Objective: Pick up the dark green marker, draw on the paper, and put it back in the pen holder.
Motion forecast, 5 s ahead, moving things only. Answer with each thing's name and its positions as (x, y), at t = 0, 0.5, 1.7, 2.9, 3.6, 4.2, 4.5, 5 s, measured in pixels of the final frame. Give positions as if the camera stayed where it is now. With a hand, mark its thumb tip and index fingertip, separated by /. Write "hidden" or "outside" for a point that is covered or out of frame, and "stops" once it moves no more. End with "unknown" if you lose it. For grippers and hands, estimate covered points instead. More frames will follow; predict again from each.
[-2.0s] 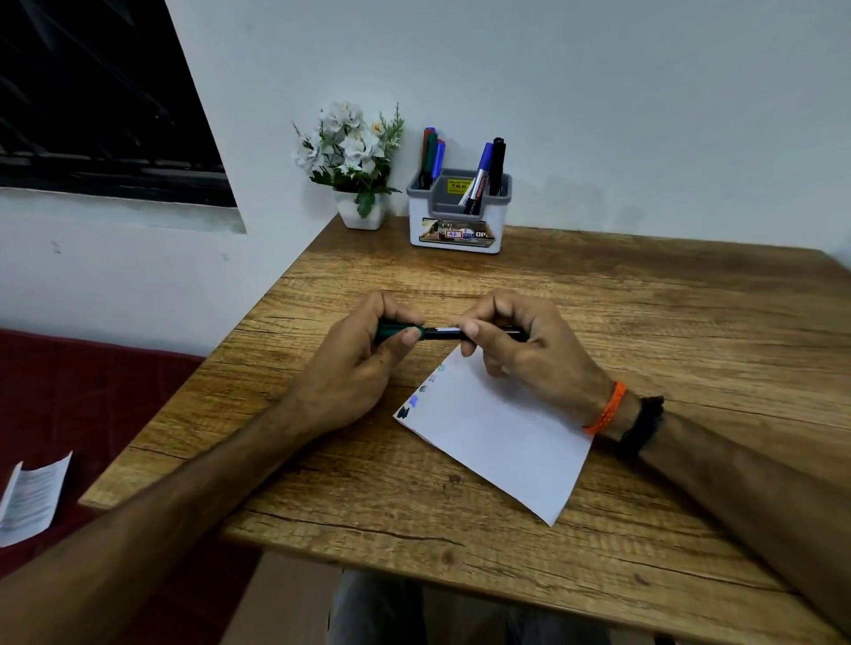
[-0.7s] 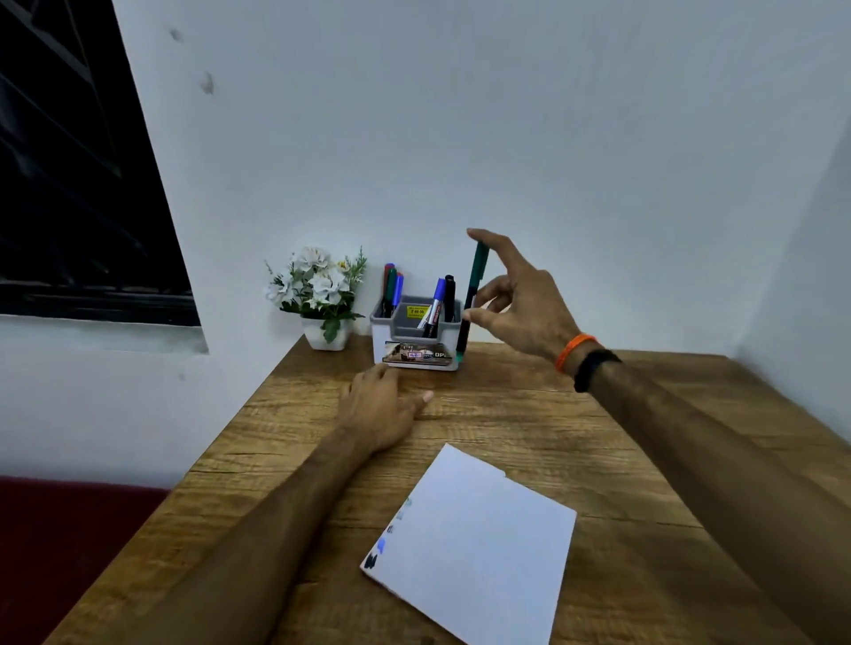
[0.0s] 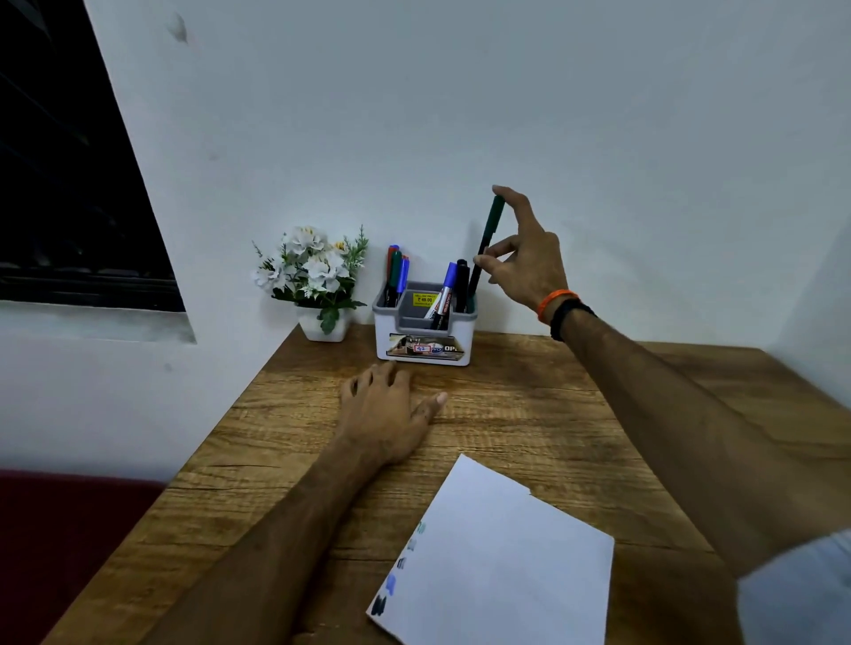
dark green marker: (481, 255) (470, 284) stops
dark green marker: (394, 282) (394, 282) (382, 287) (467, 429) (465, 390) (479, 398) (483, 396) (505, 399)
dark green marker cap: (396, 266) (396, 266) (382, 269) (419, 383) (413, 409) (423, 415) (420, 414) (414, 414)
left hand: (441, 390)/(410, 369) (443, 391)/(411, 369) (385, 378)/(349, 362) (429, 392)/(432, 373) (450, 406)/(446, 423) (462, 408)/(464, 420) (468, 406)/(467, 414) (467, 431)/(460, 428)
right hand: (478, 263)/(492, 195) (479, 247)/(478, 225) (370, 282)/(390, 264) (443, 406)/(438, 407) (462, 378)/(462, 386) (449, 387)/(467, 415) (457, 385)/(474, 410) (458, 392)/(456, 404)

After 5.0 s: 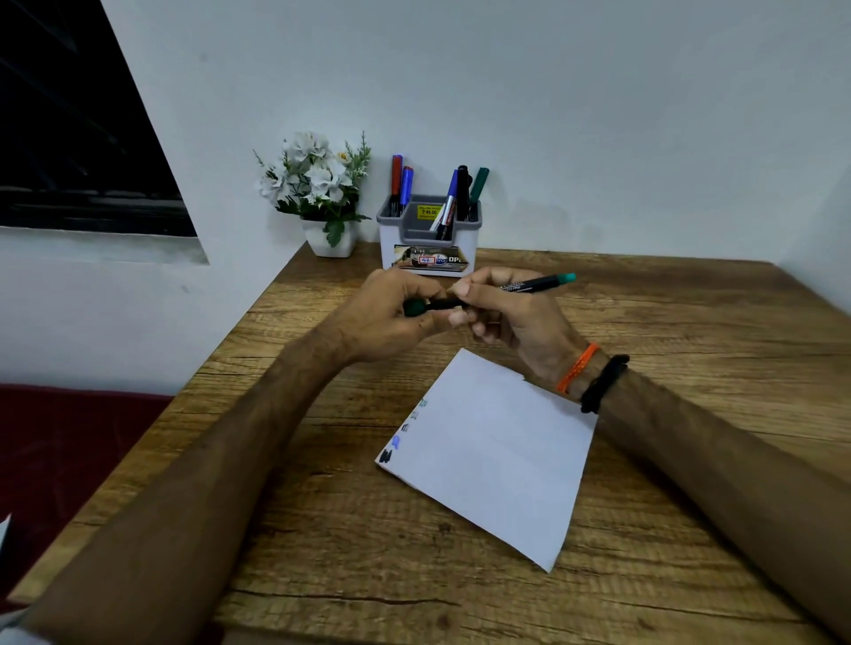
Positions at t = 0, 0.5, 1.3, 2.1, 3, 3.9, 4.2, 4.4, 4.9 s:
dark green marker: (503, 290) (505, 343) (504, 357) (507, 359) stops
dark green marker cap: (416, 306) (401, 345) (400, 352) (388, 365) (384, 363) (385, 364) (385, 359) stops
left hand: (466, 320)/(460, 319) (431, 405)/(448, 332) (423, 416)/(451, 336) (431, 413)/(435, 352) (429, 417)/(447, 362) stops
right hand: (458, 285)/(456, 295) (459, 354)/(433, 358) (449, 377)/(443, 383) (448, 380)/(441, 386) stops

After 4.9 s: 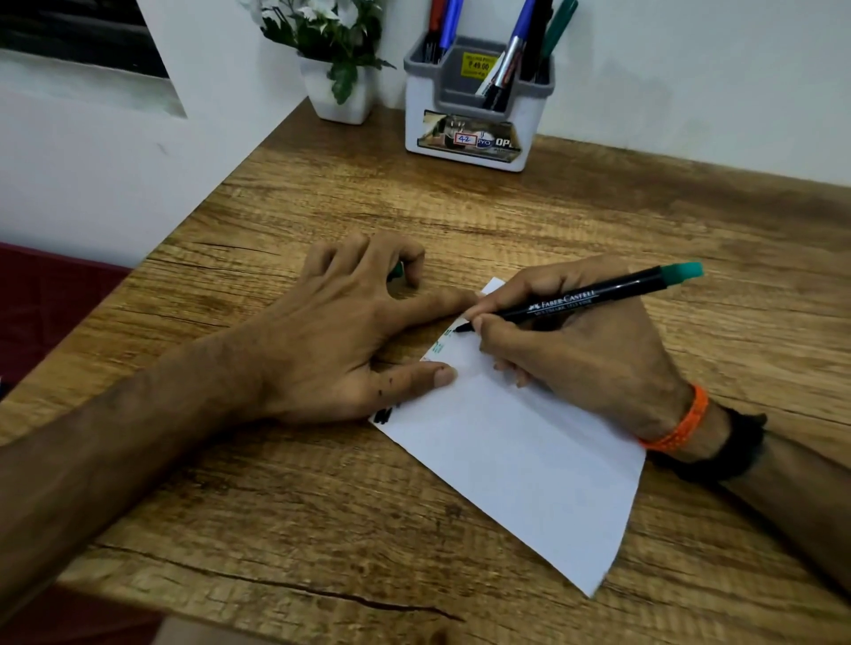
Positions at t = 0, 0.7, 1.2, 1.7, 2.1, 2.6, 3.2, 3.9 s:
dark green marker: (578, 299) (579, 301) (572, 304) (583, 281) (597, 257) (568, 264) (489, 270) (470, 272)
dark green marker cap: (396, 270) (395, 271) (394, 270) (391, 267) (375, 252) (408, 276) (372, 270) (380, 266)
left hand: (452, 362)/(481, 283) (452, 361)/(483, 284) (449, 361)/(475, 282) (449, 356)/(480, 268) (395, 263)/(411, 250) (429, 293)/(433, 263) (433, 271)/(436, 253) (430, 258)/(413, 252)
right hand: (474, 320)/(472, 323) (476, 323)/(471, 325) (469, 325)/(465, 324) (485, 295)/(477, 297) (541, 247)/(482, 253) (505, 258)/(505, 265) (512, 262)/(484, 253) (489, 267)/(483, 274)

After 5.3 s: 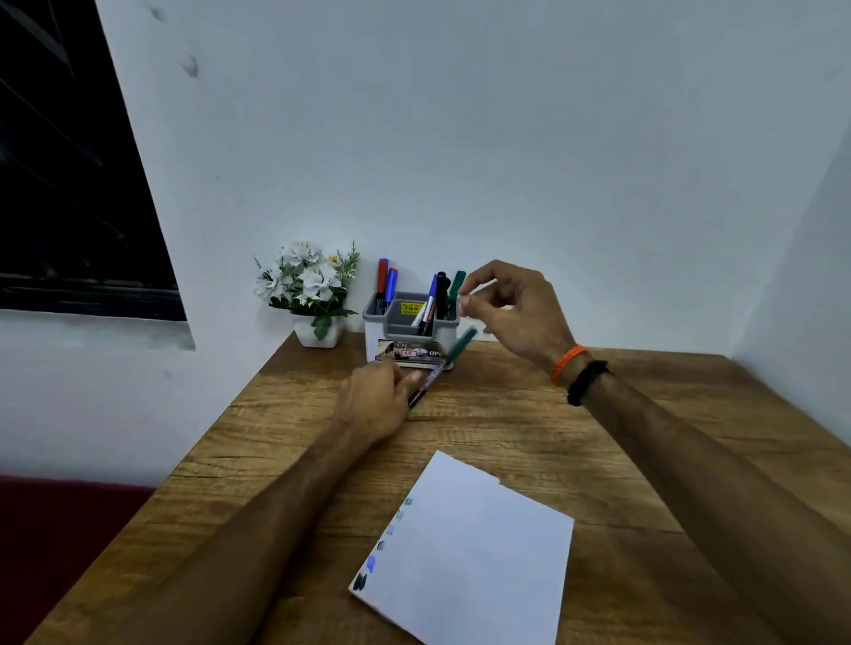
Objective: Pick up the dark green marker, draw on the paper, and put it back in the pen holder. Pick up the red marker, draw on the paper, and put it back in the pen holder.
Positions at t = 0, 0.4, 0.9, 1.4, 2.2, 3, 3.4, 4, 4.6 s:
dark green marker: (441, 368) (437, 389) (452, 400) (464, 360) (453, 277) (453, 296) (454, 304) stops
dark green marker cap: (463, 342) (457, 367) (455, 374) (463, 317) (457, 249) (456, 283) (455, 298) stops
red marker: (380, 290) (380, 290) (380, 290) (380, 290) (380, 290) (380, 290) (380, 290) (376, 296) (403, 359)
red marker cap: (382, 275) (382, 275) (382, 275) (382, 275) (382, 275) (382, 275) (382, 275) (380, 283) (379, 314)
left hand: (420, 372)/(405, 379) (421, 377)/(404, 378) (408, 376)/(403, 374) (416, 384)/(406, 378) (414, 385)/(400, 370) (369, 375)/(349, 366) (364, 376)/(345, 366) (363, 375)/(343, 365) (359, 317)/(373, 329)
right hand: (463, 302)/(464, 295) (460, 367)/(453, 359) (432, 376)/(445, 381) (457, 332)/(468, 294) (448, 267)/(459, 235) (401, 274)/(397, 263) (384, 289)/(388, 261) (359, 299)/(379, 297) (371, 338)/(381, 322)

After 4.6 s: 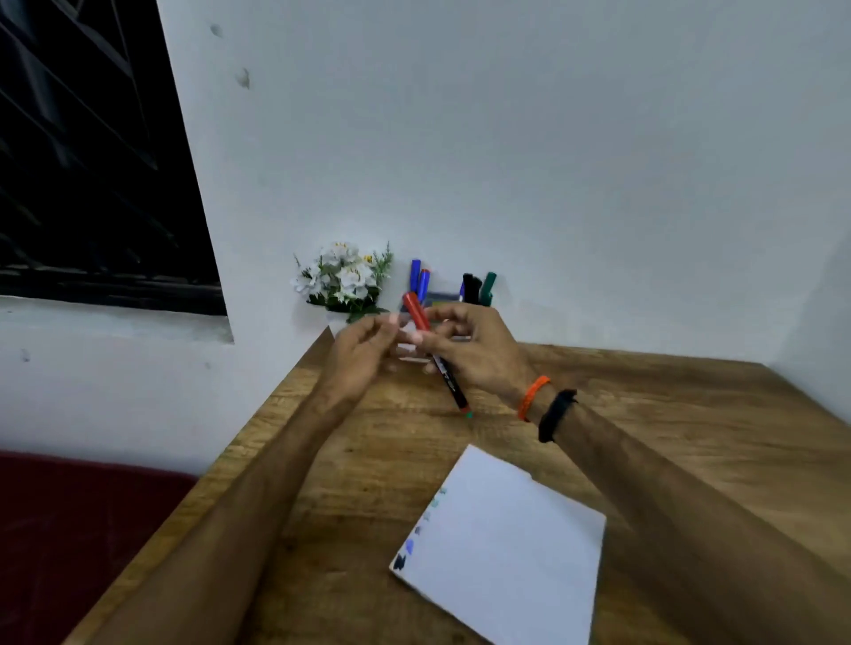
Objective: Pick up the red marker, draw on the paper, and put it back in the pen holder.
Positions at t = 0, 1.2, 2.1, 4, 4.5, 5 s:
red marker: (439, 356) (486, 396) (514, 398) (527, 469) stops
red marker cap: (416, 313) (439, 406) (403, 407) (412, 424) stops
white paper sheet: (507, 545) (507, 545) (507, 545) (487, 579) stops
left hand: (397, 315)/(410, 327) (469, 406)/(472, 410) (451, 440)/(446, 409) (445, 523)/(472, 463) stops
right hand: (410, 335)/(418, 320) (457, 387)/(469, 406) (501, 392)/(466, 390) (459, 477)/(464, 482) unknown

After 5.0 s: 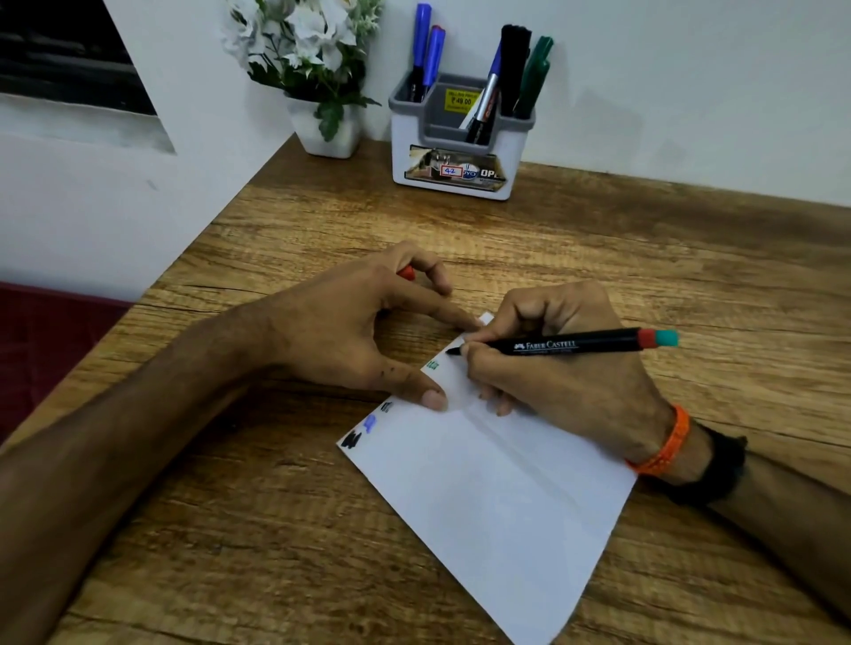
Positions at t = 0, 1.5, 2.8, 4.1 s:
red marker: (564, 344) hidden (572, 345) (570, 276)

